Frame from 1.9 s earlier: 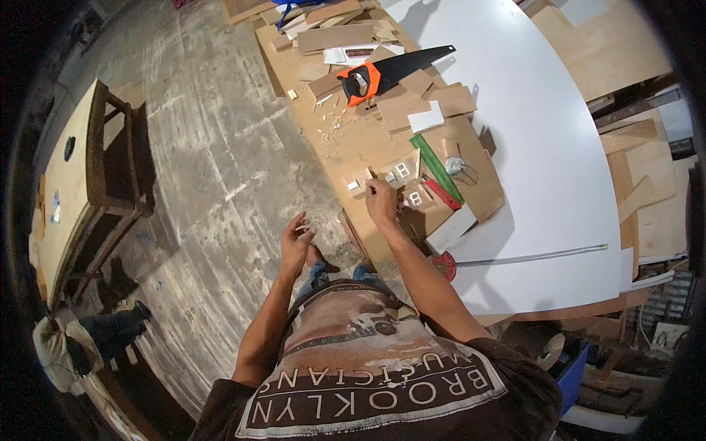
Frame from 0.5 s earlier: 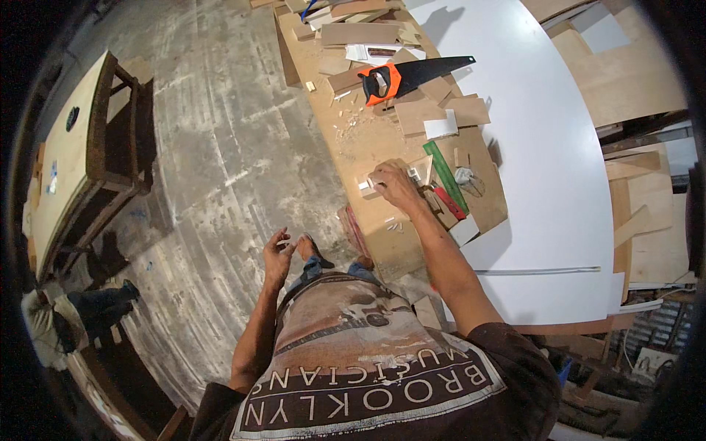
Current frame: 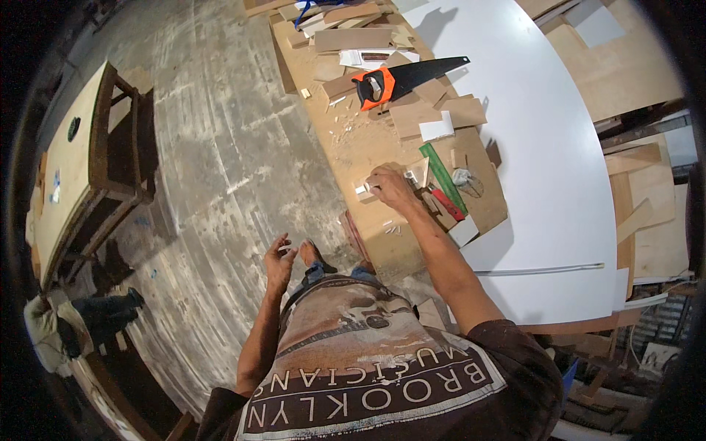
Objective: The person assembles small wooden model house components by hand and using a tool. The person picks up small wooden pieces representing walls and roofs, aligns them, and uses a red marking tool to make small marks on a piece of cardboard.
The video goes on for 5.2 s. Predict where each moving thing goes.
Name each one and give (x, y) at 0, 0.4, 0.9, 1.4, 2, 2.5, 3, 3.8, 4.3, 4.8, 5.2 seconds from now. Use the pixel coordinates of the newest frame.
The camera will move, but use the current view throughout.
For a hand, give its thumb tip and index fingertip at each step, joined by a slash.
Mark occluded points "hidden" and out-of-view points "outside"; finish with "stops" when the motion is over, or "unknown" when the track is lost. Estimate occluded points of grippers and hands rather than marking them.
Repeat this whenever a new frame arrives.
left hand: (295, 248)/(286, 234) (319, 234)/(316, 215) (345, 219)/(357, 193) (346, 219)/(358, 194) (347, 212)/(355, 190) (331, 218)/(331, 196) unknown
right hand: (373, 190)/(370, 182) (368, 190)/(370, 187) (365, 187)/(370, 189) (369, 187)/(370, 190) (383, 185)/(383, 181) (371, 190)/(368, 183) (371, 190)/(369, 185) (418, 212)/(418, 202) (415, 264)/(418, 258) (399, 231)/(401, 227) (398, 228)/(399, 223)

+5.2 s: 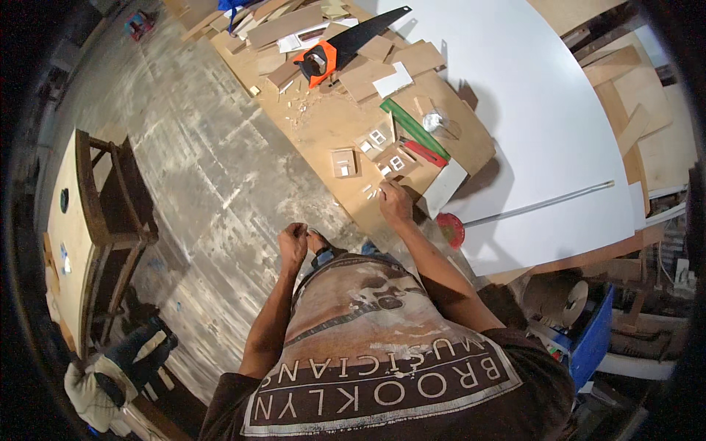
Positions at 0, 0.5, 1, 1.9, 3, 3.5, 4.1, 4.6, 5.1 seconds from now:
small thin wooden strip: (381, 192) (352, 156) (345, 154) (345, 153) (344, 163) (375, 212) (390, 208) (409, 210) hidden
left hand: (306, 223)/(303, 226) (313, 197)/(311, 196) (302, 206)/(299, 204) (300, 212)/(298, 209) (316, 198)/(318, 203) (371, 208)/(372, 212) (360, 205)/(356, 205) (364, 191)/(362, 188) (351, 205)/(348, 203)
right hand: (382, 191)/(382, 186) (353, 154)/(354, 154) (344, 153)/(346, 152) (350, 153)/(348, 150) (345, 164)/(345, 164) (377, 215)/(378, 211) (394, 210)/(395, 207) (405, 211)/(404, 207) (389, 207)/(390, 204)

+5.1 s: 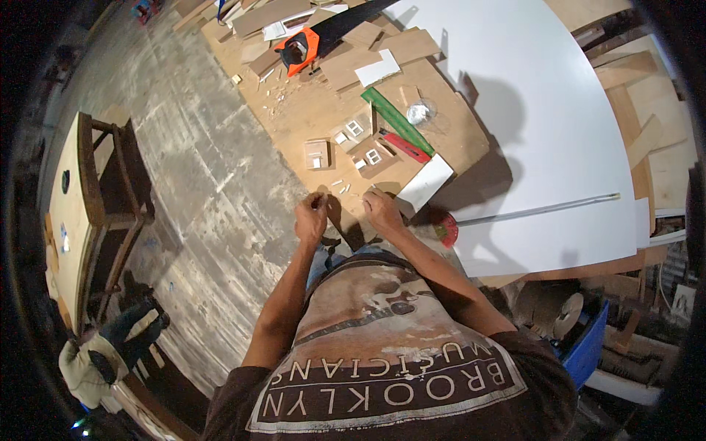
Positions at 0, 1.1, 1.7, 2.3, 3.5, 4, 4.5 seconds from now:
red utility knife: (405, 147) (400, 143) (404, 141) (384, 234) (337, 230) (336, 228) (340, 242)
left hand: (325, 198)/(323, 196) (340, 202)/(337, 201) (331, 201)/(332, 202) (354, 208)/(355, 204) (336, 233)/(340, 239) (337, 230)/(339, 237) (339, 243)/(341, 249)
right hand: (364, 202)/(367, 200) (415, 161)/(415, 151) (420, 156)/(419, 144) (378, 246)/(377, 241) (324, 257)/(336, 255) (327, 251)/(336, 242) (331, 261)/(343, 256)

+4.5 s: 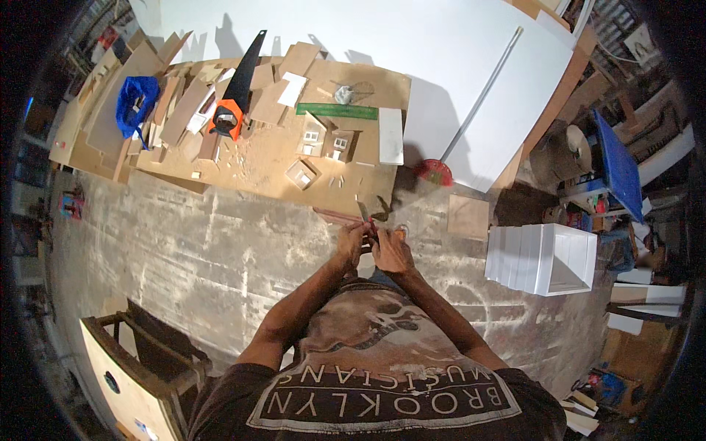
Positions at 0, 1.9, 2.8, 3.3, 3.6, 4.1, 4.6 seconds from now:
left hand: (369, 224)/(374, 227) (354, 205)/(355, 198) stops
right hand: (375, 243)/(380, 233) (366, 223)/(372, 212) (369, 232)/(371, 217) (368, 222)/(372, 206) (369, 223)/(372, 212) (370, 228)/(372, 211) (370, 239)/(374, 222)

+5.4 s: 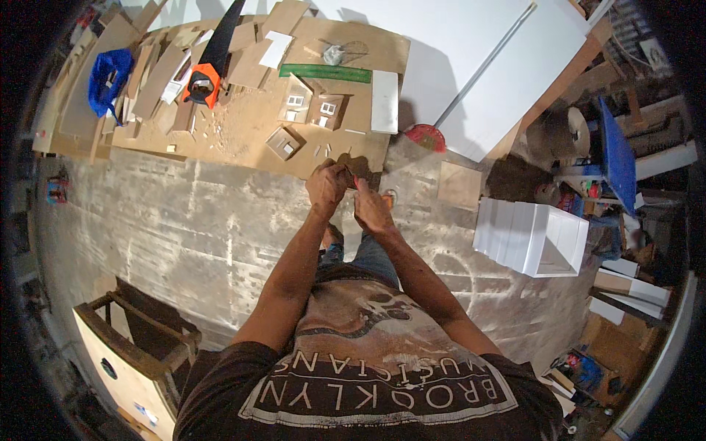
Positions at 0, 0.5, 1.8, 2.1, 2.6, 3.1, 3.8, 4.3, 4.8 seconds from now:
red utility knife: (356, 182) (354, 182) (370, 178) (375, 175) (381, 182) (381, 183) (375, 182) (356, 141) (351, 156)
left hand: (345, 172)/(344, 169) (348, 173)/(347, 166) (343, 174)/(337, 163) (341, 159)/(338, 151) (319, 167)/(320, 159) (327, 163)/(327, 160) (334, 175)/(331, 168) (328, 177)/(325, 168) (335, 175)/(334, 169)
right hand: (355, 195)/(359, 184) (356, 199)/(362, 183) (367, 193)/(376, 175) (372, 187)/(380, 174) (378, 191)/(383, 180) (377, 195)/(383, 180) (369, 191)/(377, 184) (352, 150)/(360, 152) (348, 167)/(355, 166)

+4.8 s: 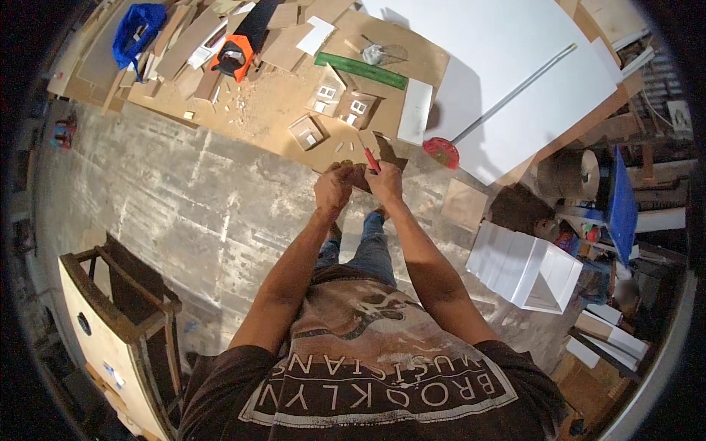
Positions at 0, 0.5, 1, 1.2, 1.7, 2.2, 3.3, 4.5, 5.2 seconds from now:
red utility knife: (371, 159) (368, 160) (372, 158) (370, 158) (376, 161) (371, 185) (369, 185) (367, 182) (369, 192)
right hand: (366, 169)/(373, 170) (363, 171)/(372, 172) (366, 169)/(375, 170) (365, 171)/(373, 169) (367, 165)/(374, 166) (369, 200)/(375, 189) (365, 195)/(372, 199) (366, 196)/(373, 194) (368, 201)/(372, 203)

